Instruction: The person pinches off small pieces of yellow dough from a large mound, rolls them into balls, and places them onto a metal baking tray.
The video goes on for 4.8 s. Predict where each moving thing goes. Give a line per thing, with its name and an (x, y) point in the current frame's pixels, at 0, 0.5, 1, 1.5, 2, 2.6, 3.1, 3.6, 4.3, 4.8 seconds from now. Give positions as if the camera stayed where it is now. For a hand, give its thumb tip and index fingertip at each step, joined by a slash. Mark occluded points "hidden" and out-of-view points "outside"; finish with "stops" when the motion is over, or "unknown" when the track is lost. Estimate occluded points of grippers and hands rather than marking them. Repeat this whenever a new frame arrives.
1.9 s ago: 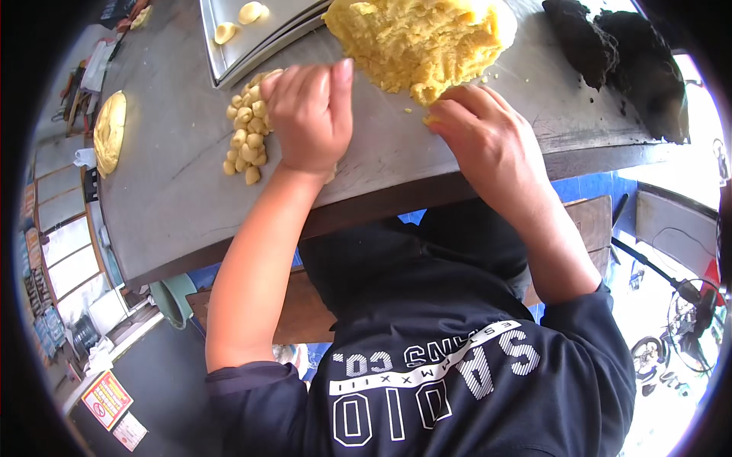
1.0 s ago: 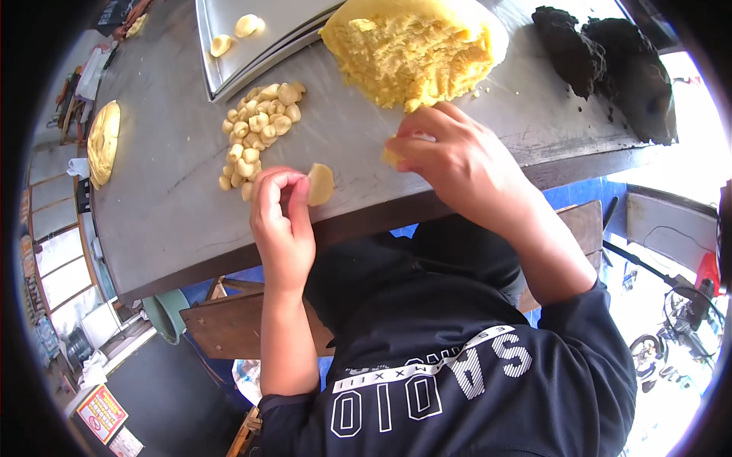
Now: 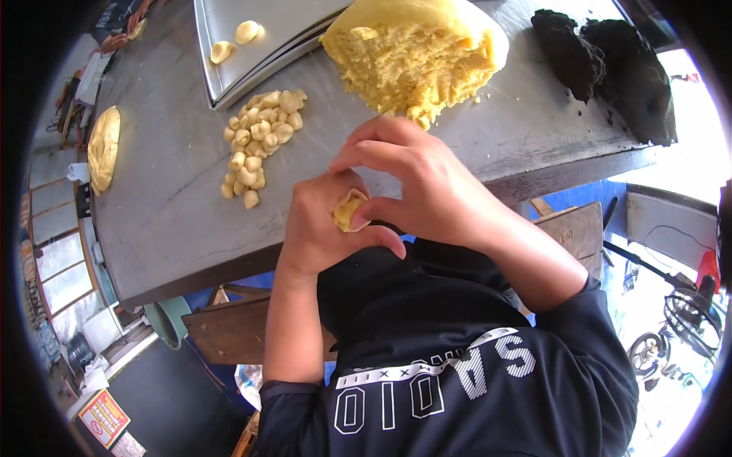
pale dough piece: (349, 213) (341, 183) (320, 186) (355, 207) (345, 208) (317, 193) (318, 214) (343, 185) (336, 194) (337, 200)
small lump of yellow filling: (350, 211) (341, 181) (321, 186) (355, 208) hidden hidden hidden hidden hidden hidden
small lump of yellow filling: hidden hidden hidden hidden hidden hidden hidden hidden (396, 141) (421, 119)
left hand: (401, 251)/(359, 203) (354, 194)/(357, 172) (347, 182)/(342, 174) (408, 228)/(360, 203) (400, 215)/(358, 203) (274, 166)/(319, 205) (307, 182)/(323, 204) (336, 176)/(330, 133) (340, 193)/(329, 156) (328, 191)/(320, 191)
right hand: (369, 200)/(343, 166) (446, 141)/(428, 124) (415, 155)/(410, 148) (380, 208)/(377, 199) (417, 131)/(406, 106) (490, 105)/(478, 83) (490, 121)/(475, 106) (425, 128)/(416, 130) (403, 156)/(398, 144) (440, 140)/(427, 127)

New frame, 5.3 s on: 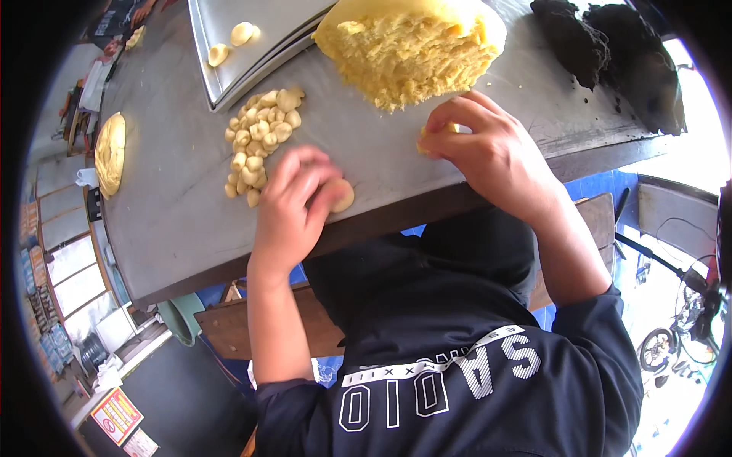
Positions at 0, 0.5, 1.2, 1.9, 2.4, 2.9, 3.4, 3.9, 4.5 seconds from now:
pale dough piece: hidden (283, 104) (326, 180) (325, 179) (325, 179) (335, 141) (339, 179) (350, 217) (321, 193)
small lump of yellow filling: (432, 139) (430, 131) (427, 124) (424, 117) (412, 151) (346, 145) (342, 179) hidden hidden
left hand: (336, 179)/(328, 174) (285, 109)/(275, 91) (340, 137)/(309, 156) (399, 129)/(377, 137) (307, 177)/(305, 176) (306, 157)/(303, 124) (365, 171)/(338, 170) (401, 247)/(365, 198) (319, 181)/(342, 188)
right hand: (446, 156)/(433, 146) (443, 147)/(436, 141) (416, 136)/(425, 128) (425, 139)/(434, 136) (423, 165)/(417, 146) (371, 163)/(358, 140) (365, 205)/(353, 187) (363, 201)/(330, 158) (424, 143)/(408, 130)

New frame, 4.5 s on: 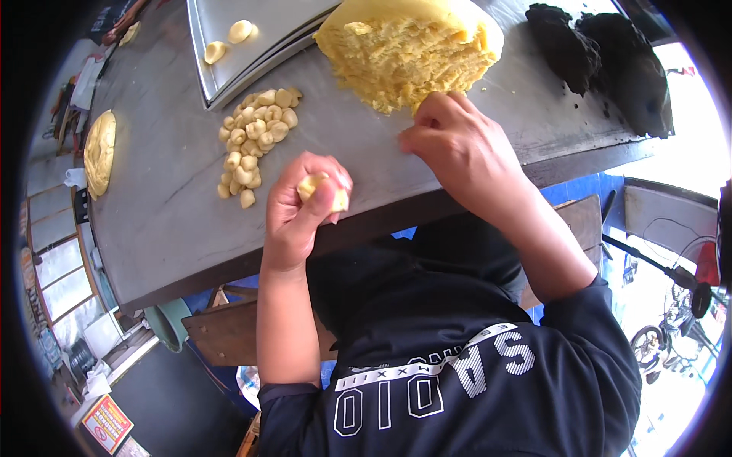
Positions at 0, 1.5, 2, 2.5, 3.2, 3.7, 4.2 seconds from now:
pale dough piece: (321, 192) (351, 214) (332, 207) (314, 201) (352, 182) (348, 200) (341, 199)
small lump of yellow filling: hidden hidden hidden hidden hidden (389, 142) (440, 107)
left hand: (322, 179)/(342, 188) (399, 226)/(371, 210) (290, 165)/(318, 203) (368, 200)/(346, 205) (348, 177)/(338, 126) (345, 205)/(340, 163) (350, 218)/(326, 172)
right hand: (424, 146)/(408, 132) (383, 193)/(367, 155) (392, 118)/(389, 106) (438, 125)/(410, 101) (396, 133)/(398, 125) (395, 151)/(393, 146) (458, 127)/(443, 107)

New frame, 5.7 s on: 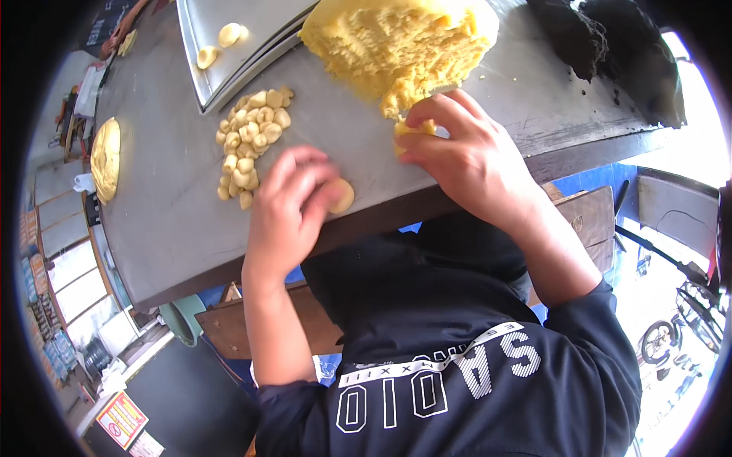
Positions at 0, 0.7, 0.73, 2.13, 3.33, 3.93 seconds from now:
pale dough piece: hidden (302, 137) (302, 137) (318, 196) (321, 187) (340, 202)
small lump of yellow filling: (412, 136) (399, 104) (400, 100) (410, 123) (329, 181) (343, 199)
left hand: (331, 176)/(322, 170) (296, 129)/(285, 128) (303, 145)/(292, 141) (352, 96)/(333, 118) (326, 174)/(312, 143) (376, 206)/(349, 186)
right hand: (419, 158)/(412, 145) (413, 140)/(412, 125) (416, 141)/(413, 126) (422, 140)/(426, 127) (357, 192)/(346, 180) (372, 228)/(356, 209)

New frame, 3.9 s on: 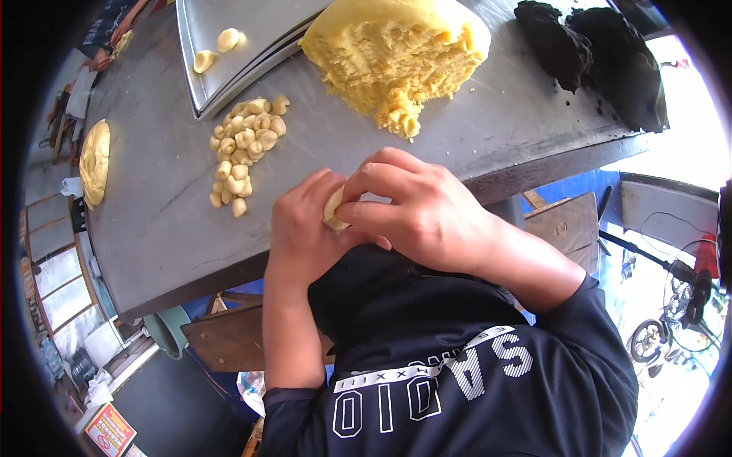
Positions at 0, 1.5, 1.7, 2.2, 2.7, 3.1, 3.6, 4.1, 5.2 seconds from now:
pale dough piece: (335, 210) (335, 203) (331, 200) (348, 216) (341, 212) (301, 194) (304, 207) (311, 183) (329, 196)
left hand: (369, 216)/(343, 195) (384, 219)/(345, 191) (386, 221)/(338, 195) (384, 220)/(357, 200) (386, 221)/(355, 208) (345, 197)/(321, 198) (273, 176)/(308, 202) (316, 177)/(326, 190) (333, 195)/(325, 160)
right hand: (367, 236)/(352, 217) (425, 153)/(408, 145) (430, 151)/(412, 142) (364, 204)/(353, 166) (379, 175)/(356, 152) (400, 139)/(396, 128) (433, 112)/(417, 87) (366, 120)/(369, 116) (386, 137)/(381, 131)

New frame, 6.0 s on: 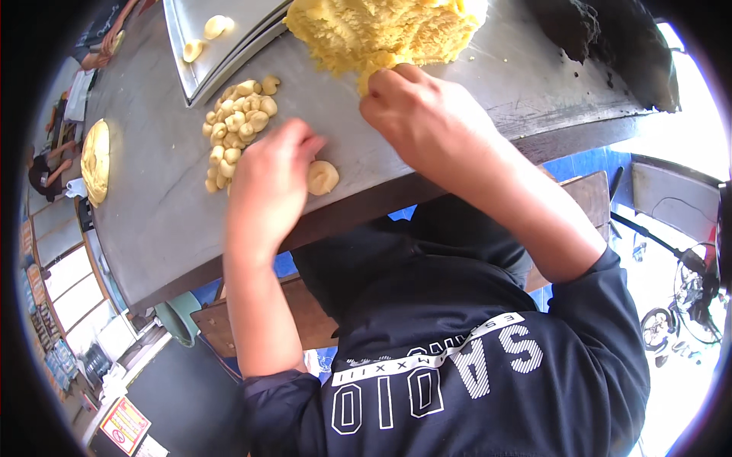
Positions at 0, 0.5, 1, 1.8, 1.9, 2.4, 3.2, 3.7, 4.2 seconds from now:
pale dough piece: (321, 177) (250, 88) hidden hidden hidden hidden hidden hidden hidden
pale dough piece: hidden hidden (276, 112) (294, 153) (297, 159) (309, 187) (292, 183) stops
small lump of yellow filling: (369, 80) (391, 93) (413, 108) hidden hidden hidden (402, 108) (402, 106) (418, 100)
left hand: (320, 151)/(312, 143) (264, 137)/(259, 120) (289, 125)/(281, 114) (352, 122)/(327, 127) (360, 83)/(338, 100) (345, 90)/(327, 119) (301, 163)/(282, 155) (271, 167)/(253, 153) (81, 211)/(87, 195)
right hand: (396, 120)/(381, 107) (397, 126)/(378, 111) (422, 119)/(418, 113) (398, 119)/(404, 107) (396, 125)/(404, 109) (404, 121)/(404, 111) (419, 122)/(406, 97) (420, 115)/(408, 91) (425, 115)/(418, 91)

